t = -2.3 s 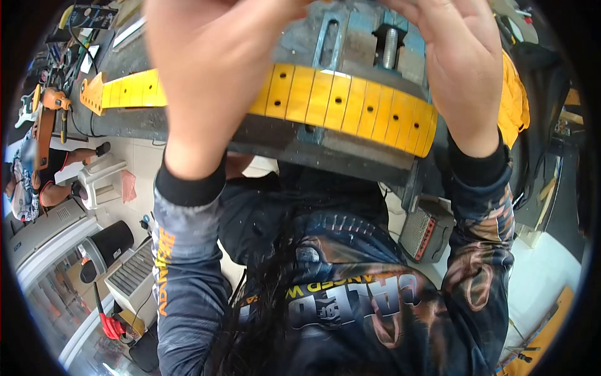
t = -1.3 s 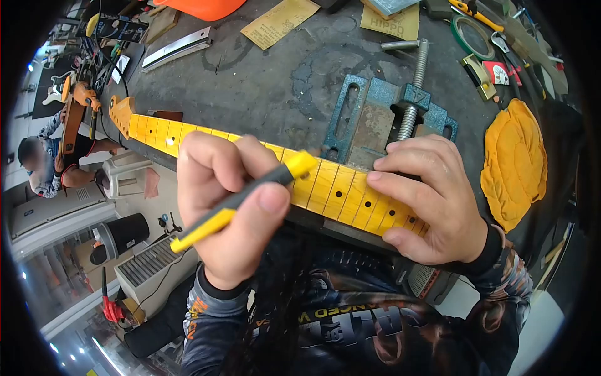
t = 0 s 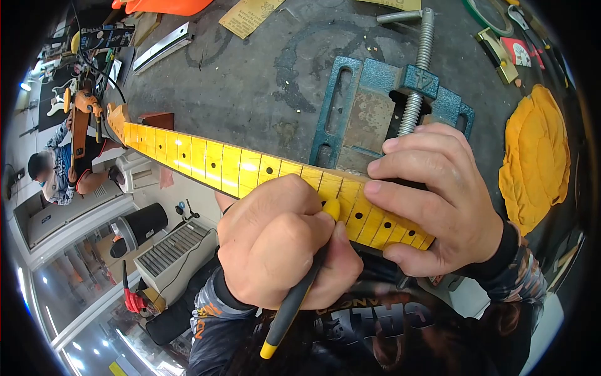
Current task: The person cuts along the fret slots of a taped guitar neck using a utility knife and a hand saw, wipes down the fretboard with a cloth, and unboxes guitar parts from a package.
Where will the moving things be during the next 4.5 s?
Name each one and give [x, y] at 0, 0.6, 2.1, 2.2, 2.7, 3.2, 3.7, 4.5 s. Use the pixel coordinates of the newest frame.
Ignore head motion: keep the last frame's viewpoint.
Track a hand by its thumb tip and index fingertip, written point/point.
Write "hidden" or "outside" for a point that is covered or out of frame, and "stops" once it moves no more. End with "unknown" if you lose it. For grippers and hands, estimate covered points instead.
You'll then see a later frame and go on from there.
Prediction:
yellow and black utility knife: [302, 279] [300, 284] [281, 12] stops
left hand: [343, 224]/[321, 224] [328, 250]/[309, 263] [323, 243]/[339, 203] [327, 241]/[343, 205] [301, 244]/[317, 227] [309, 258]/[324, 244] [310, 258]/[324, 246] [273, 275]/[277, 285]

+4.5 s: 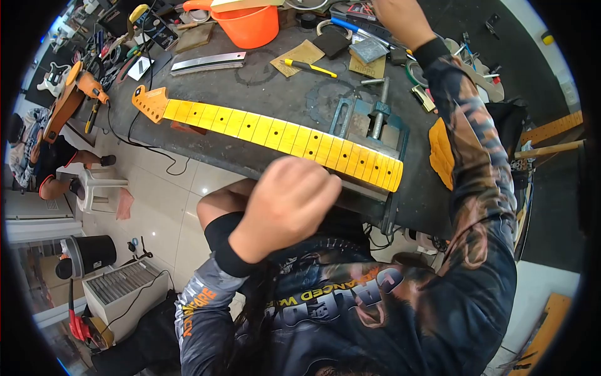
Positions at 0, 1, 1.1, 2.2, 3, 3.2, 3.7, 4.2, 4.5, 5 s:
hand saw with wooden handle: hidden [276, 161] [287, 170] [306, 231] [314, 223] [312, 232] [317, 216] [313, 224] [319, 215] [318, 234]
left hand: [319, 196]/[335, 181] [231, 225]/[241, 210] [244, 224]/[244, 199] [296, 292]/[301, 272] [306, 277]/[309, 256] [306, 277]/[314, 257] [313, 267]/[322, 245] [312, 266]/[324, 245] [311, 268]/[326, 246] [305, 289]/[318, 265]
right hand: outside [286, 78]/[268, 58] [306, 95]/[289, 75] [354, 171]/[345, 164] [365, 150]/[351, 148] [371, 144]/[356, 140] [389, 136]/[375, 111] stops

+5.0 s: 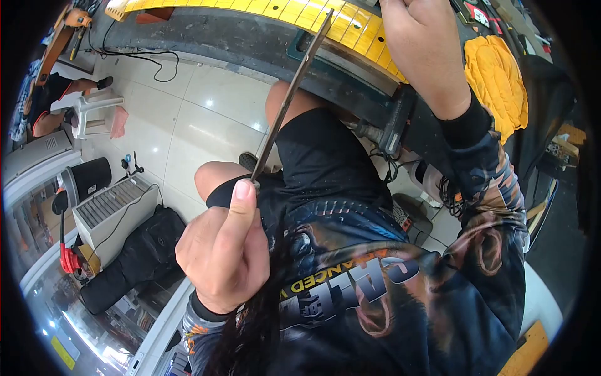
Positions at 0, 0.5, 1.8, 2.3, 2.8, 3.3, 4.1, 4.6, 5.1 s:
hand saw with wooden handle: [277, 128] [286, 111] [271, 131] [269, 131] [269, 109] [284, 78] [281, 105] [290, 106] [289, 117]
left hand: [242, 210]/[249, 170] [253, 198]/[261, 151] [238, 200]/[239, 170] [233, 203]/[232, 172] [228, 177]/[226, 144] [247, 151]/[245, 105] [243, 181]/[243, 140] [255, 184]/[263, 141] [262, 187]/[272, 144]

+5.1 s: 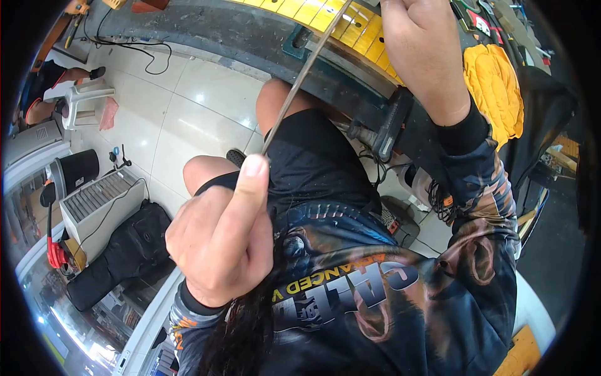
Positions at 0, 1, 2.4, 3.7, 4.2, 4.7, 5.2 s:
hand saw with wooden handle: [282, 115] [242, 108] [274, 137] [281, 123] [279, 119] [297, 91] [283, 116]
left hand: [249, 187]/[262, 143] [209, 211]/[177, 175] [236, 222]/[233, 191] [236, 213]/[236, 181] [235, 195]/[237, 158] [248, 181]/[250, 141] [239, 195]/[244, 158]
right hand: outside outside [380, 21]/[362, 23] [404, 4]/outside [407, 4]/outside [411, 4]/outside [411, 5]/outside

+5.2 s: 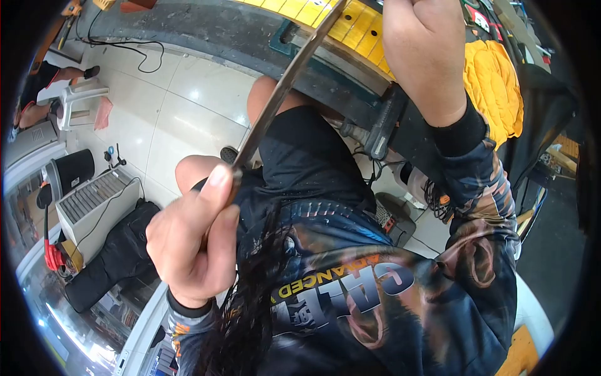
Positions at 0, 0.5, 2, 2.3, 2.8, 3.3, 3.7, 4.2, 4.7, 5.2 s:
hand saw with wooden handle: [268, 117] [272, 106] [268, 125] [261, 138] [284, 94] [271, 118] [230, 155] [272, 153] [275, 149] [278, 143]
left hand: [224, 199]/[225, 163] [231, 188]/[235, 151] [229, 206]/[231, 172] [226, 216]/[227, 185] [239, 181]/[245, 140] [229, 203]/[233, 170] [207, 242]/[187, 220] [235, 230]/[226, 208] [228, 232]/[225, 209] [229, 230]/[229, 206]
right hand: outside outside outside outside outside outside outside [390, 33]/[362, 25] [388, 41]/[356, 30] [394, 38]/[361, 29]

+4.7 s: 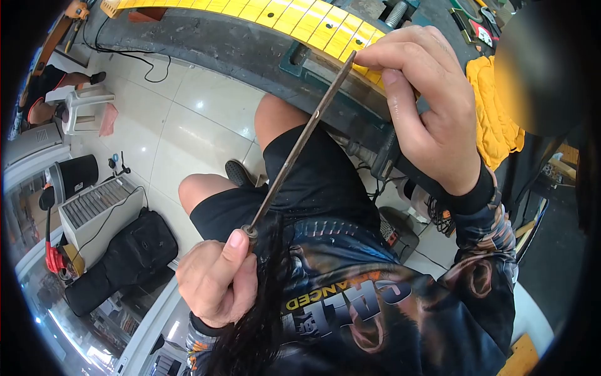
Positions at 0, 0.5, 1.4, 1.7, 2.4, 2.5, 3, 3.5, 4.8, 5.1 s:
hand saw with wooden handle: [285, 172] [287, 166] [326, 109] [301, 156] [303, 156] [300, 157] [319, 115] [304, 138] [321, 122] [337, 97]
left hand: [238, 251]/[237, 231] [239, 249]/[241, 228] [276, 201]/[292, 157] [262, 237]/[273, 212] [264, 246]/[274, 219] [263, 244]/[272, 216] [261, 217]/[277, 184] [256, 231]/[268, 200] [268, 224]/[290, 187] [280, 199]/[305, 157]
right hand: [397, 68]/[367, 58] [403, 65]/[372, 57] [402, 78]/[415, 32] [382, 98]/[412, 37] [383, 102]/[410, 42] stops

